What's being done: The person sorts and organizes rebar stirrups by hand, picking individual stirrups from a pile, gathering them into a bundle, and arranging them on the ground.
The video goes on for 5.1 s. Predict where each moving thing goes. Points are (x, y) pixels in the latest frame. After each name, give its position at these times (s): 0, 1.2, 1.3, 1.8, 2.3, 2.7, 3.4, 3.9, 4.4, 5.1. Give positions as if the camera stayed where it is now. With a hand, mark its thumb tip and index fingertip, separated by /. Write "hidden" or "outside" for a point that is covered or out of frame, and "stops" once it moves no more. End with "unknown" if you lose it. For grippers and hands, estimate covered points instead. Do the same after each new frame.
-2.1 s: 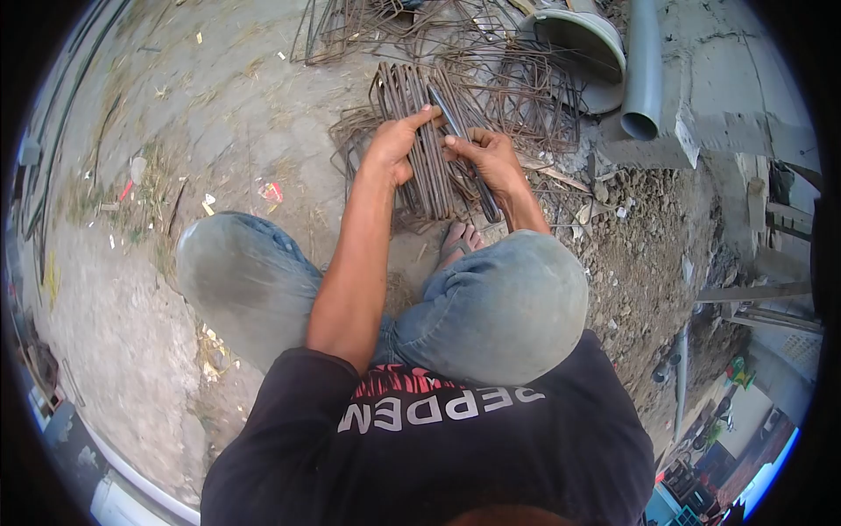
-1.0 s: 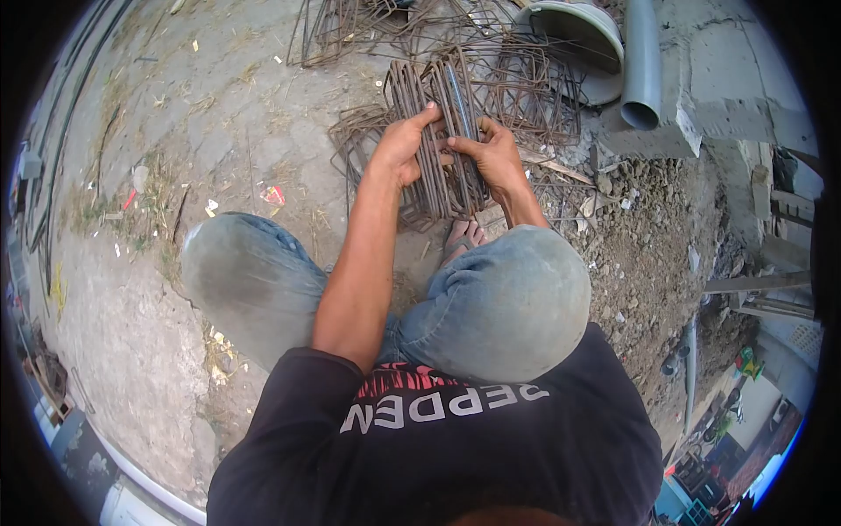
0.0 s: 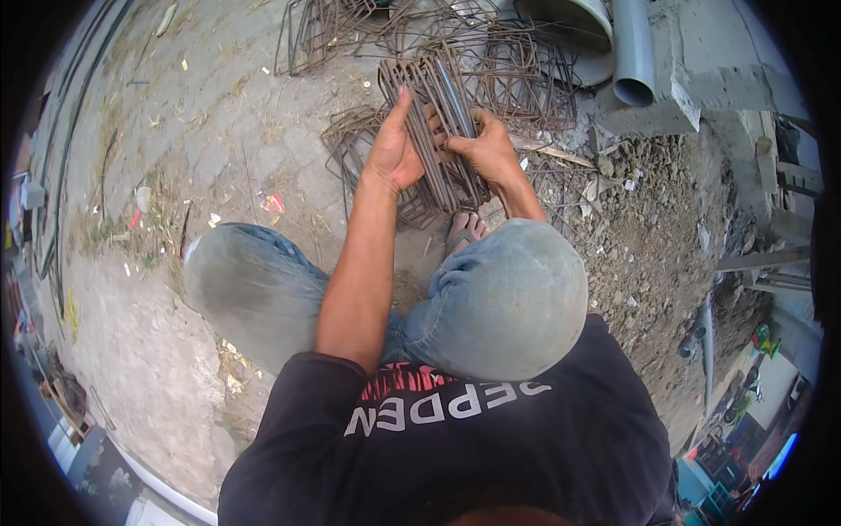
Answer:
stacked bundle of rebar stirrups: (431, 129) (437, 121) (438, 121) (435, 120) (442, 128) (447, 138) (425, 128) (425, 128) (427, 128) (455, 129)
gray rectangular rebar stirrup: hidden hidden hidden hidden hidden (570, 206) (564, 204) (561, 206) (599, 213) (506, 86)
left hand: (401, 88)/(449, 98) (381, 95)/(453, 96) (381, 95)/(455, 96) (386, 93)/(454, 96) (444, 111)/(459, 109) (451, 120)/(457, 118) (424, 96)/(431, 92) (425, 100)/(432, 98) (430, 97)/(439, 95) (472, 118)/(477, 116)
right hand: (442, 140)/(449, 120) (445, 145)/(472, 102) (445, 145)/(473, 102) (439, 147)/(472, 101) (471, 131)/(478, 110) (478, 136)/(477, 119) (574, 219)/(575, 203) (573, 220)/(578, 206) (597, 215)/(596, 212) (495, 124)/(500, 108)

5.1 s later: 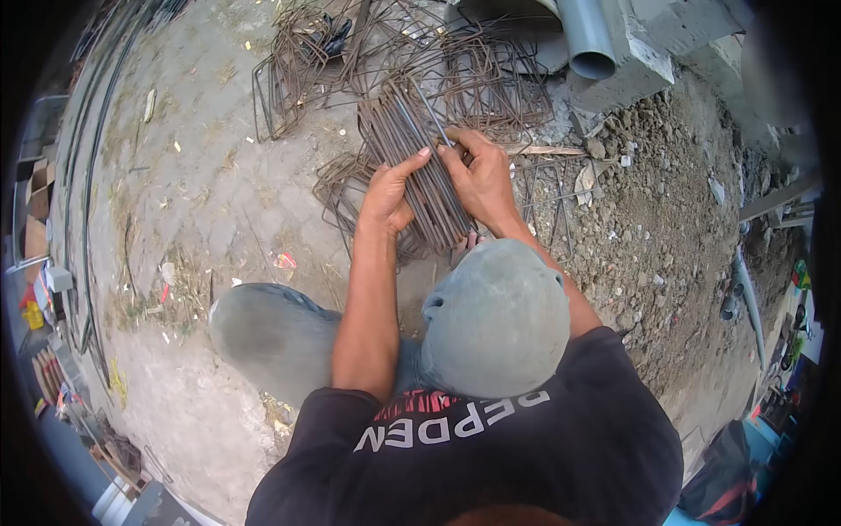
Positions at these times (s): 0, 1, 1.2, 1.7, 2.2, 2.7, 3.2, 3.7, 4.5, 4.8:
stacked bundle of rebar stirrups: (413, 164) (449, 164) (449, 168) (408, 157) (380, 160) (290, 188) (261, 229) (236, 215) (241, 204) (251, 201)
rusty rectangular rebar stirrup: hidden (573, 197) (573, 197) (553, 198) (500, 104) (458, 94) hidden hidden hidden hidden
left hand: (426, 150)/(433, 144) (426, 149)/(447, 146) (418, 148)/(435, 139) (373, 135)/(391, 120) (343, 139)/(360, 119) (293, 148)/(309, 134) (263, 221)/(285, 203) (224, 210)/(230, 209) (229, 185)/(198, 207) (236, 170)/(219, 183)
right hand: (447, 149)/(450, 131) (460, 181)/(464, 164) (485, 175)/(487, 156) (557, 205)/(556, 191) (520, 114)/(517, 119) (465, 127)/(462, 122) (310, 128)/(290, 188) (248, 199)/(250, 190) (301, 217)/(262, 179) (300, 217)/(256, 184)

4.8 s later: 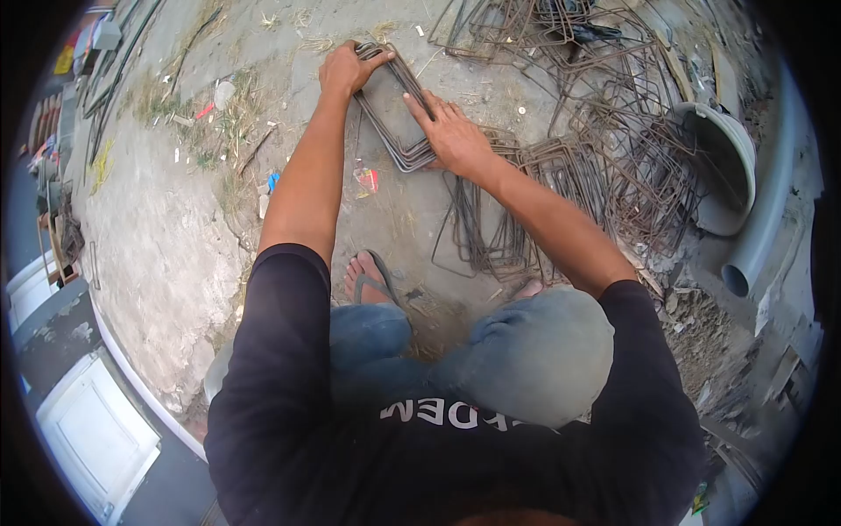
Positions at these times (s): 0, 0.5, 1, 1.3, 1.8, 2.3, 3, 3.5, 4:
stacked bundle of rebar stirrups: (396, 108) (424, 109) (546, 203) stops
dark rectangular rebar stirrup: hidden (630, 303) (622, 325) (620, 322) (648, 346) (629, 340) (632, 337) stops
rusty rectangular rebar stirrup: hidden hidden hidden hidden hidden hidden (598, 224) (619, 252) (609, 227)
tangled bunch of rusty stirrups: (562, 187) (562, 187) (562, 187) (562, 187) (562, 187) (562, 187) (562, 187) (568, 232) (556, 263)
left hand: (394, 54)/(358, 48) (395, 58)/(356, 34) (551, 86)/(509, 56) (632, 190)/(637, 163) (635, 191)/(650, 175) (676, 115)/(668, 108) (587, 237)/(611, 218) (608, 242)/(616, 228) (617, 193)/(603, 178)
right hand: (428, 160)/(414, 92) (431, 177)/(429, 101) (630, 323)/(635, 316) (615, 320)/(622, 309) (667, 350)/(668, 344) (641, 353)/(640, 349) (654, 337)/(666, 338) (618, 279)/(632, 269) (617, 306)/(629, 288)

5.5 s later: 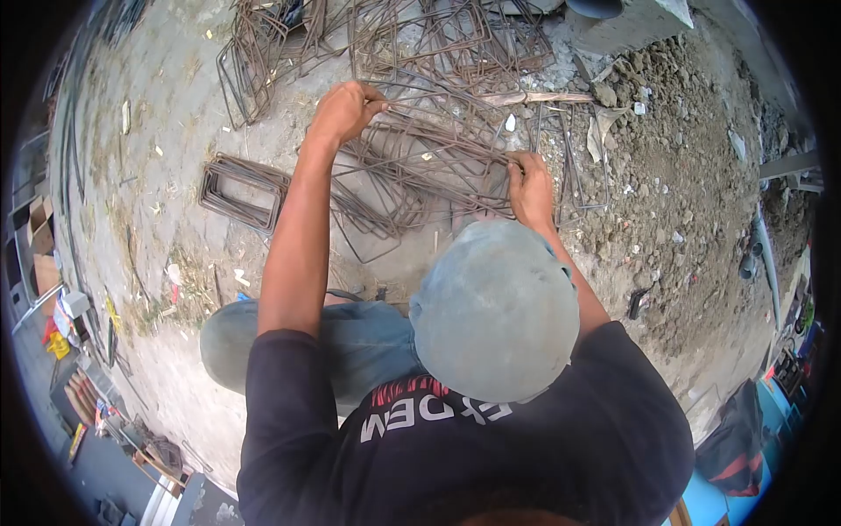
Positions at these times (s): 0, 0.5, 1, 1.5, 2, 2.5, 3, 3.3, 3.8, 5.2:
dark rectangular rebar stirrup: (578, 158) (578, 158) (578, 158) (578, 158) (578, 158) (578, 158) (578, 158) (574, 160) (620, 120) (456, 94)
rusty rectangular rebar stirrup: (431, 112) (409, 104) (449, 103) (429, 68) (434, 69) (415, 20) (462, 50) (449, 59) (439, 58) (441, 87)
tangled bunch of rusty stirrups: (440, 163) (444, 160) (438, 146) (452, 143) (457, 142) (476, 160) stops
left hand: (385, 104)/(381, 98) (357, 82)/(344, 90) (404, 88)/(392, 84) (379, 54)/(371, 55) (370, 67)/(369, 77) (354, 6)/(374, 14) (435, 54)/(448, 65) (431, 63)/(444, 69) (441, 70)/(454, 78) (456, 76)/(468, 87)
right hand: (510, 166)/(515, 151) (509, 143)/(499, 126) (498, 137)/(501, 115) (489, 86)/(487, 77) (501, 89)/(489, 80) (508, 71)/(514, 62) (475, 121)/(488, 99) (577, 164)/(583, 162) (648, 140)/(638, 134) (477, 96)/(453, 91)

